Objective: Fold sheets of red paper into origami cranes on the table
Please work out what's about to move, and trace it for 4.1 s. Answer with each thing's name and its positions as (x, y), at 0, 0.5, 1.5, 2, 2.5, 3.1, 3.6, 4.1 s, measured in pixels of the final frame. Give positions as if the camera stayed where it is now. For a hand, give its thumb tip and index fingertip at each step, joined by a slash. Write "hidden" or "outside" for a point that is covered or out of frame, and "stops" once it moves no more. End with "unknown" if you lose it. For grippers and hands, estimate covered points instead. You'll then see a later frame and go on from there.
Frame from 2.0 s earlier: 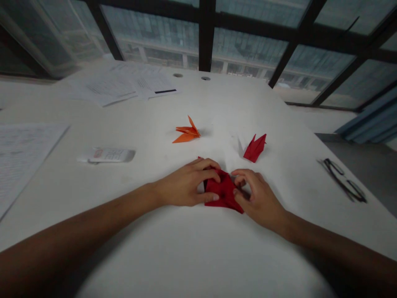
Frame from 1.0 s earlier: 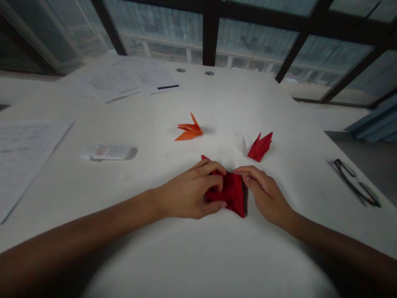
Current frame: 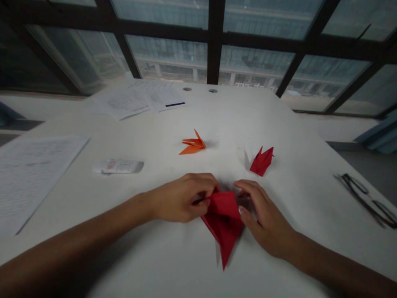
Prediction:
partly folded red origami paper: (225, 218) (224, 219) (216, 214) (217, 208) (219, 205) (218, 207) (218, 206) (216, 203)
left hand: (204, 206)/(203, 210) (211, 218)/(222, 207) (225, 187)/(214, 199) (220, 188)/(218, 186) (218, 210)/(223, 180) (218, 195)/(227, 183) (212, 188)/(216, 186) (213, 184)/(216, 173)
right hand: (240, 207)/(234, 187) (237, 205)/(234, 205) (229, 240)/(217, 229) (225, 243)/(222, 231) (227, 233)/(218, 219) (225, 235)/(217, 223) (224, 241)/(218, 223) (224, 241)/(216, 219)

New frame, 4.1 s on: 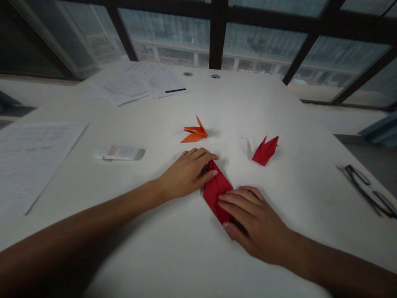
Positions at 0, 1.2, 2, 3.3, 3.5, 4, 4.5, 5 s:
partly folded red origami paper: (217, 190) (224, 205) (222, 199) (226, 200) (226, 198) (221, 201) stops
left hand: (215, 172)/(218, 161) (224, 200)/(226, 197) (215, 186)/(221, 189) (216, 199)/(227, 197) (216, 200)/(236, 187) (220, 201)/(225, 198) (217, 216)/(223, 205) (196, 192)/(222, 205)
right hand: (225, 224)/(217, 205) (236, 201)/(229, 203) (235, 204)/(229, 203) (232, 203)/(234, 206) (232, 204)/(230, 205) (224, 224)/(222, 203) (230, 216)/(221, 208) (232, 221)/(222, 207)

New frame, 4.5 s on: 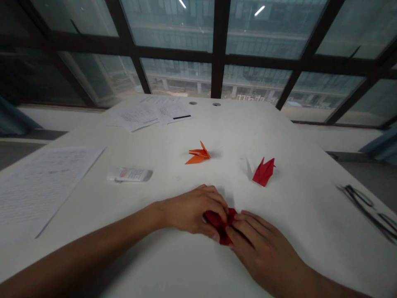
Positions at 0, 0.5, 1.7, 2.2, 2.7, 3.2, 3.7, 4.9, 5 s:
partly folded red origami paper: (224, 224) (225, 227) (239, 207) (239, 204) (237, 202) (233, 237) (236, 223) (236, 226) (236, 228)
left hand: (221, 241)/(227, 229) (200, 214)/(226, 228) (228, 208)/(229, 174) (242, 214)/(239, 200) (236, 204)/(232, 188) (223, 225)/(234, 227) (212, 179)/(216, 180) (228, 228)/(237, 219) (228, 228)/(237, 219)
right hand: (235, 241)/(225, 231) (236, 247)/(225, 230) (243, 204)/(242, 209) (242, 204)/(234, 202) (241, 206)/(235, 206) (251, 223)/(234, 212) (243, 225)/(245, 242) (242, 225)/(239, 222) (242, 226)/(240, 227)

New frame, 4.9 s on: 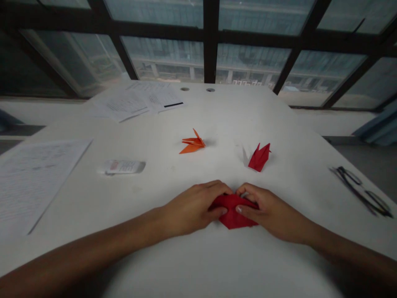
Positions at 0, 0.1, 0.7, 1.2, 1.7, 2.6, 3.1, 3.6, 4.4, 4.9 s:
left hand: (224, 213)/(232, 204) (224, 214)/(232, 204) (225, 213)/(234, 198) (223, 213)/(232, 198) (223, 201)/(228, 205) (228, 213)/(225, 214) (227, 207)/(224, 211) (222, 214)/(226, 215) (229, 216)/(231, 214) (232, 222)/(230, 219)
right hand: (237, 210)/(234, 207) (237, 211)/(236, 211) (239, 206)/(238, 206) (236, 204)/(239, 211) (237, 205)/(233, 207) (237, 212)/(236, 214) (237, 212)/(236, 212) (242, 217)/(237, 219) (240, 214)/(234, 212) (243, 214)/(238, 216)

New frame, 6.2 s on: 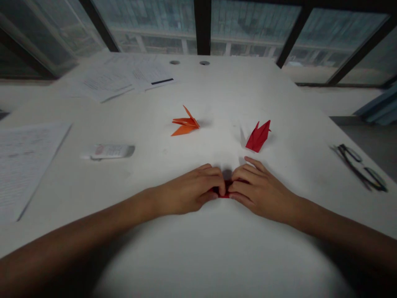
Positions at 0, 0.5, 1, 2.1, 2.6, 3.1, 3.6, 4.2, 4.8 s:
partly folded red origami paper: (226, 190) (225, 189) (225, 190) (234, 165) (229, 170) (219, 162) (221, 167) (217, 168) (221, 168)
left hand: (216, 195)/(223, 200) (222, 205)/(218, 193) (220, 199)/(217, 196) (221, 172)/(219, 145) (234, 179)/(220, 178) (220, 162)/(218, 161) (223, 166)/(217, 173) (218, 164)/(209, 151) (211, 169)/(215, 155)
right hand: (230, 194)/(230, 193) (231, 193)/(230, 189) (233, 192)/(230, 191) (239, 171)/(241, 172) (230, 174)/(236, 177) (225, 158)/(227, 164) (226, 163)/(229, 169) (223, 164)/(229, 160) (230, 160)/(222, 154)

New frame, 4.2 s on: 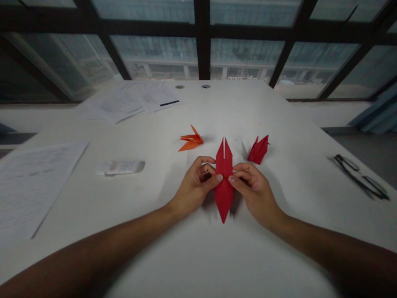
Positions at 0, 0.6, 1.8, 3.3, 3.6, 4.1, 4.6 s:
left hand: (225, 175)/(216, 164) (219, 180)/(221, 167) (223, 178)/(222, 176) (223, 183)/(223, 177) (222, 181)/(221, 178) (222, 184)/(218, 153) (223, 174)/(220, 182)
right hand: (229, 175)/(234, 171) (235, 171)/(228, 166) (231, 177)/(232, 178) (230, 177)/(232, 177) (232, 176)/(232, 178) (226, 182)/(226, 163) (229, 177)/(237, 189)

